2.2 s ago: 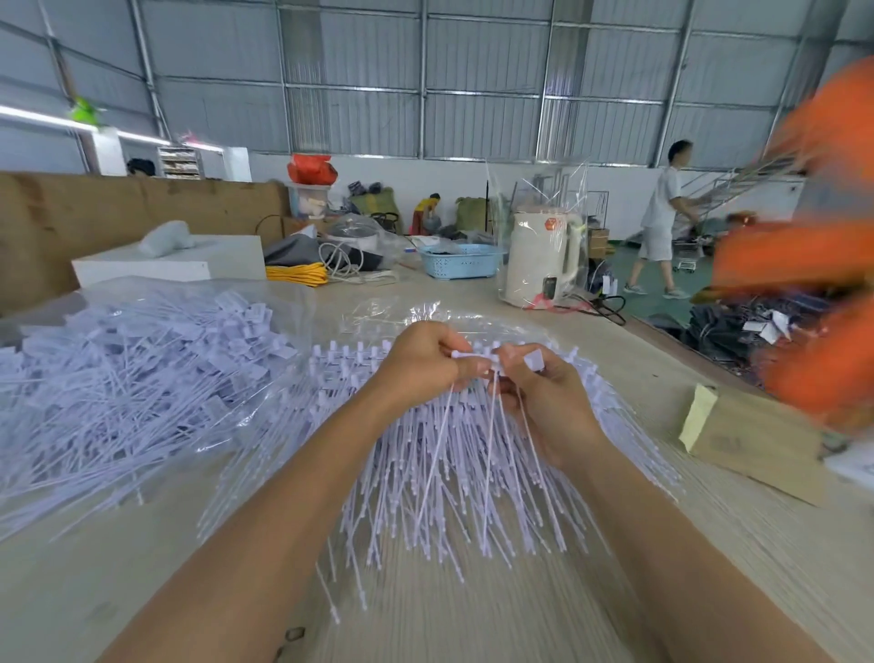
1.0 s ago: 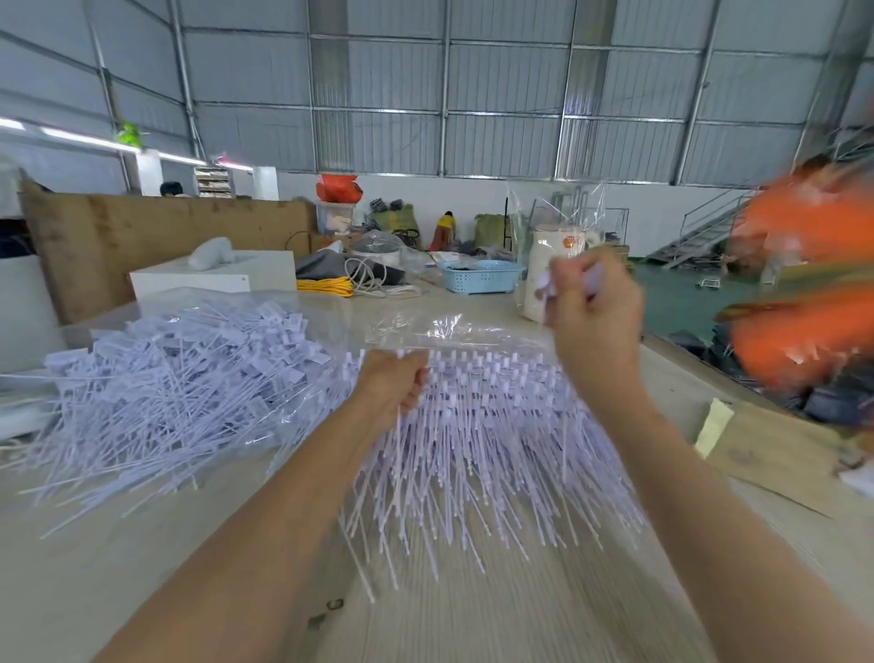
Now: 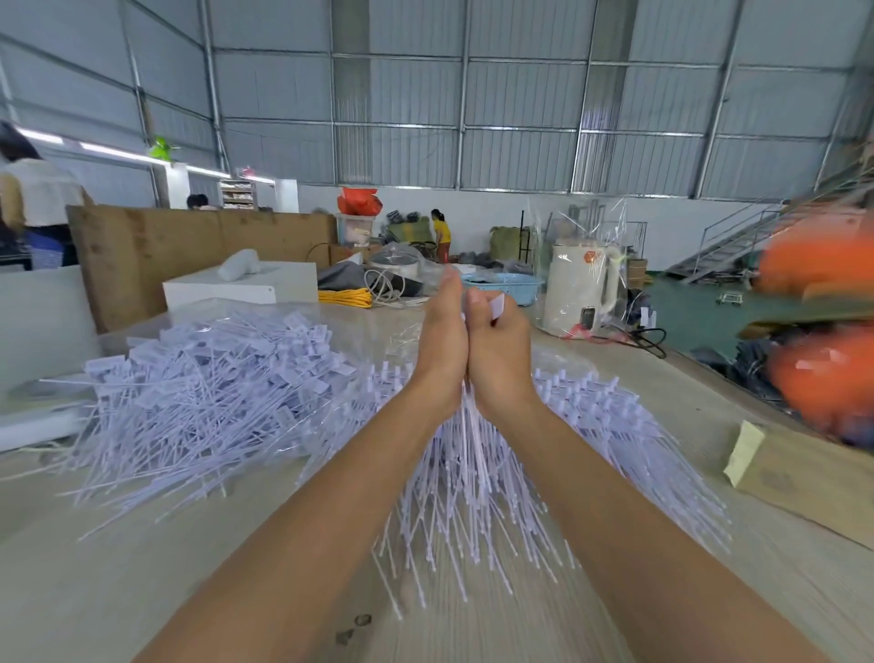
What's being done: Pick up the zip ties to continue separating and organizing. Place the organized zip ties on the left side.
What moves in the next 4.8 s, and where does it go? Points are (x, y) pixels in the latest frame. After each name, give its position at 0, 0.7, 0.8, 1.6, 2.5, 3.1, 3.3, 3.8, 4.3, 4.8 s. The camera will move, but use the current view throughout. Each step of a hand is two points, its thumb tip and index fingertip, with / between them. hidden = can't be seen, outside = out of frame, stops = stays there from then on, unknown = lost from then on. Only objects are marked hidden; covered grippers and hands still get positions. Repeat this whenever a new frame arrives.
small bunch of white zip ties: (472, 355) (484, 335) (475, 336) (234, 395) hidden hidden hidden hidden hidden hidden
strip of joined white zip ties: hidden hidden hidden hidden hidden hidden hidden (493, 381) (518, 296) (525, 225)
left hand: (456, 269)/(506, 308) (487, 345)/(503, 362) (481, 351)/(494, 370) (180, 412)/(203, 386) (280, 368)/(259, 342) (488, 397)/(464, 413) (515, 395)/(517, 402) (492, 370)/(477, 387) (524, 275)/(509, 284) (574, 174)/(549, 183)
right hand: (474, 289)/(458, 307) (503, 272)/(495, 290) (492, 279)/(484, 298) (273, 374)/(276, 386) (329, 371)/(346, 306) (514, 394)/(499, 398) (613, 397)/(599, 398) (615, 410)/(617, 435) (625, 396)/(618, 390) (661, 371)/(648, 368)

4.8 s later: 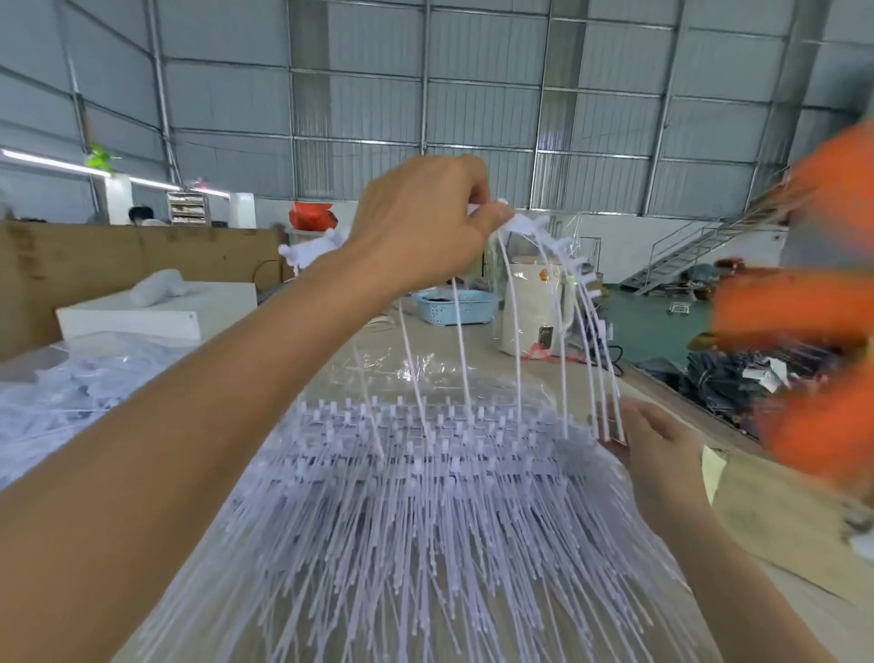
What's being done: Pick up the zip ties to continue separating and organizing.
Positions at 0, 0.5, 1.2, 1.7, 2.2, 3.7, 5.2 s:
strip of joined white zip ties: (457, 246) (451, 387) (402, 455) (383, 483) (389, 483) (362, 498) (332, 501)
small bunch of white zip ties: hidden hidden hidden hidden hidden (637, 439) (554, 468)
left hand: (509, 188)/(483, 199) (455, 371)/(433, 380) (367, 444)/(353, 445) (294, 470)/(261, 467) (433, 424)/(427, 419) (547, 437)/(535, 417) (503, 459)/(500, 470)
right hand: (617, 404)/(603, 402) (600, 400)/(570, 430) (548, 441)/(544, 429) (518, 455)/(532, 446) (544, 419)/(524, 420) (642, 389)/(632, 390) (474, 472)/(493, 436)

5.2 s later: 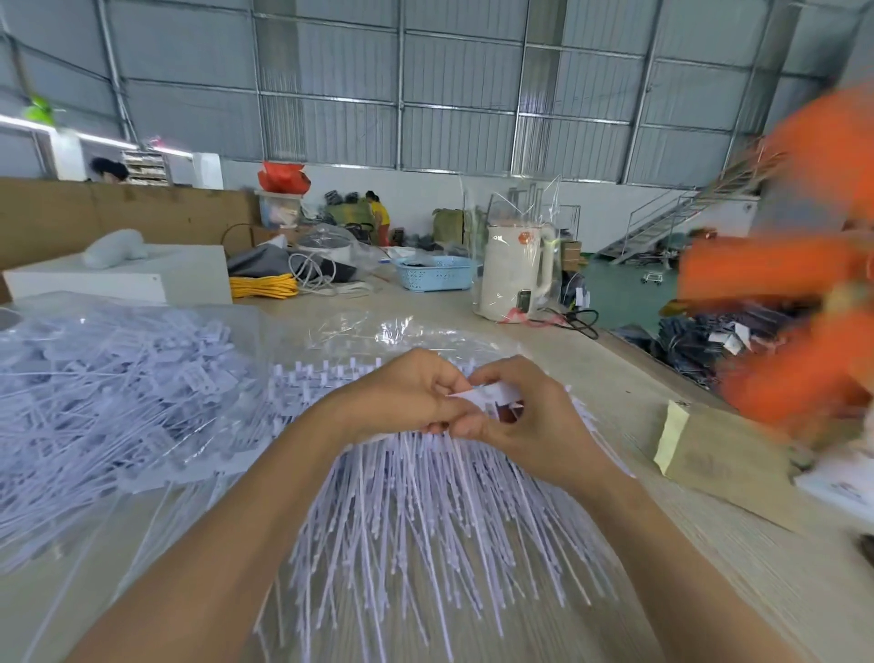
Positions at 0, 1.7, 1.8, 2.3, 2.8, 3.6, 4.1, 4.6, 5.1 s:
strip of joined white zip ties: (307, 454) (388, 170) (431, 143) (424, 182) (370, 418) (305, 462) (310, 457) (304, 461) (315, 440)
small bunch of white zip ties: (526, 417) (503, 453) (487, 457) (548, 360) (506, 409) (584, 388) (525, 404) (535, 406) (530, 411)
left hand: (477, 411)/(474, 421) (277, 16)/(257, 108) outside/(318, 86) outside/(267, 89) (236, 364)/(185, 329) (449, 421)/(460, 390) (469, 397)/(472, 413) (477, 392)/(460, 423) (476, 384)/(473, 419)
right hand: (449, 422)/(468, 389) (436, 395)/(417, 395) (403, 434)/(400, 361) (497, 329)/(499, 322) (477, 408)/(475, 406) (524, 325)/(519, 323) (469, 418)/(455, 366) (478, 375)/(483, 368) (490, 377)/(494, 386)

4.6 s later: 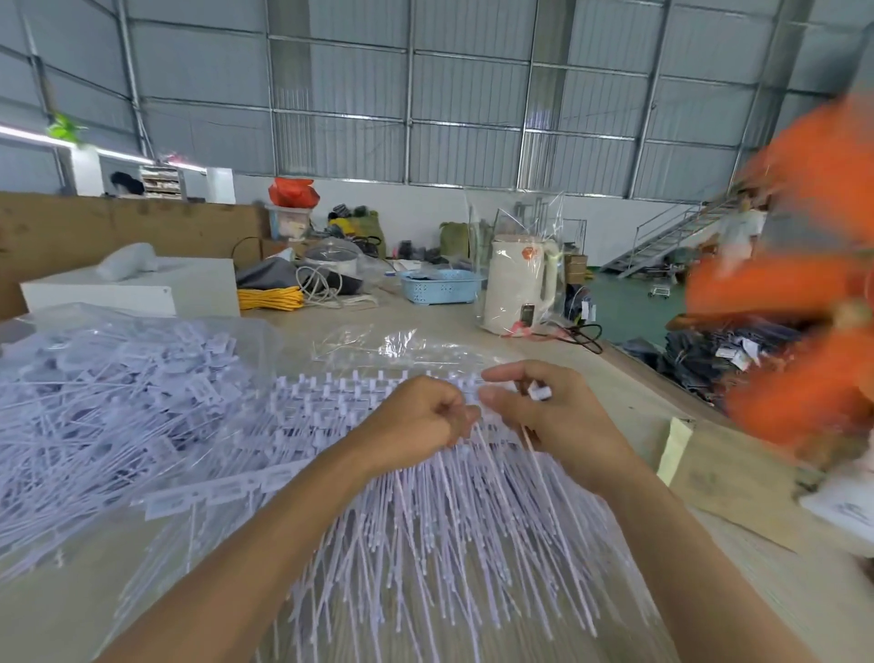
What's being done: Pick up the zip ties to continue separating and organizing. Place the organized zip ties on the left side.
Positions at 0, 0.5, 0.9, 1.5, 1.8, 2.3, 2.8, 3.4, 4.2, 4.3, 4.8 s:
strip of joined white zip ties: (303, 473) (317, 453) (320, 447) (320, 454) (318, 452) (321, 445) (346, 434) (346, 434) (347, 449) stops
small bunch of white zip ties: (533, 421) (528, 425) (546, 413) (583, 383) (506, 412) (500, 424) (506, 419) (685, 371) (549, 327) (536, 281) (117, 337)
left hand: (475, 406)/(458, 437) (475, 398)/(470, 433) (481, 392)/(466, 417) (465, 423)/(478, 412) (471, 423)/(486, 401) (477, 437)/(453, 398) (457, 394)/(448, 432) (456, 382)/(450, 420) (570, 370)/(564, 345) (539, 338)/(547, 311) (84, 399)/(92, 339)
right hand: (476, 389)/(482, 382) (489, 392)/(493, 400) (515, 367)/(509, 383) (545, 327)/(554, 342) (470, 355)/(475, 391) (443, 402)/(450, 408) (460, 407)/(474, 402) (679, 302)/(699, 309) (550, 255)/(558, 248) (547, 193)/(544, 181) (55, 291)/(70, 268)

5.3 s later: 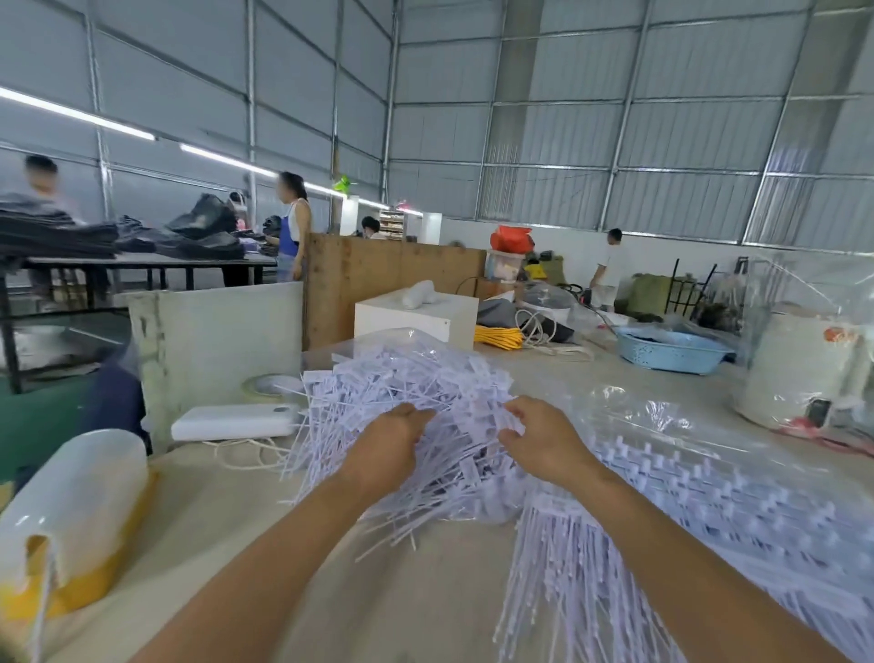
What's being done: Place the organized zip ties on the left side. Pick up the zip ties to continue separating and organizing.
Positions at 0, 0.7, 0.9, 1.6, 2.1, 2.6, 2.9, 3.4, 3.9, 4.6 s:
strip of joined white zip ties: (710, 550) (710, 550) (710, 550) (652, 537) (679, 522) (713, 516) (725, 523) (694, 511) (703, 529) (726, 528)
left hand: (402, 435)/(437, 400) (444, 440)/(465, 393) (459, 441)/(470, 389) (818, 562)/(802, 553) (859, 572)/(848, 565) (872, 534)/(856, 586) (865, 532)/(867, 592) (845, 510)/(862, 570) (861, 559)/(866, 556) (839, 516)/(828, 566)
right hand: (497, 425)/(503, 398) (538, 457)/(539, 380) (538, 471)/(538, 399) outside/(860, 570) outside/(859, 557) outside outside outside outside outside

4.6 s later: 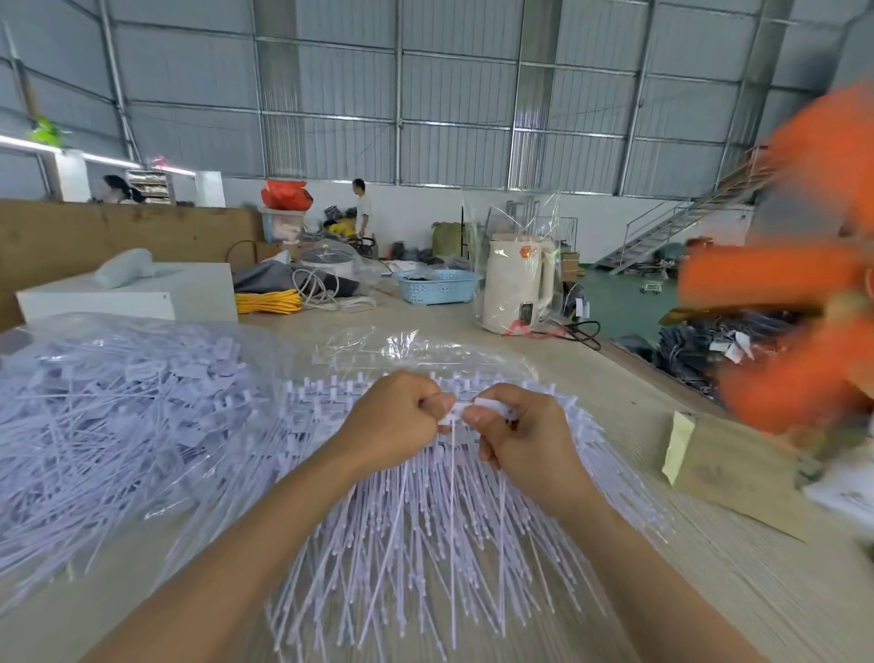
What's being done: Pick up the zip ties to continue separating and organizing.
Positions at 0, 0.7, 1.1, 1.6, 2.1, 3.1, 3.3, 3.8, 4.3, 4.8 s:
strip of joined white zip ties: (396, 427) (373, 423) (404, 427) (423, 414) (432, 416) (435, 413) (451, 420) (449, 425) (451, 425) (432, 431)
small bunch of white zip ties: (500, 435) (565, 416) (502, 440) (508, 435) (508, 436) (555, 425) (537, 429) (509, 447) (514, 445) (528, 424)
left hand: (449, 391)/(429, 433) (448, 388)/(432, 424) (457, 418)/(462, 414) (463, 406)/(445, 429) (454, 382)/(430, 422) (437, 408)/(451, 428) (447, 422)/(466, 410) (478, 434)/(463, 398) (463, 402)/(447, 439) (463, 412)/(442, 441)
right hand: (467, 404)/(471, 424) (550, 371)/(552, 378) (471, 397)/(472, 418) (472, 403)/(473, 393) (472, 408)/(473, 414) (535, 389)/(532, 389) (515, 389)/(511, 396) (470, 421)/(480, 416) (480, 420)/(481, 414) (508, 394)/(510, 395)

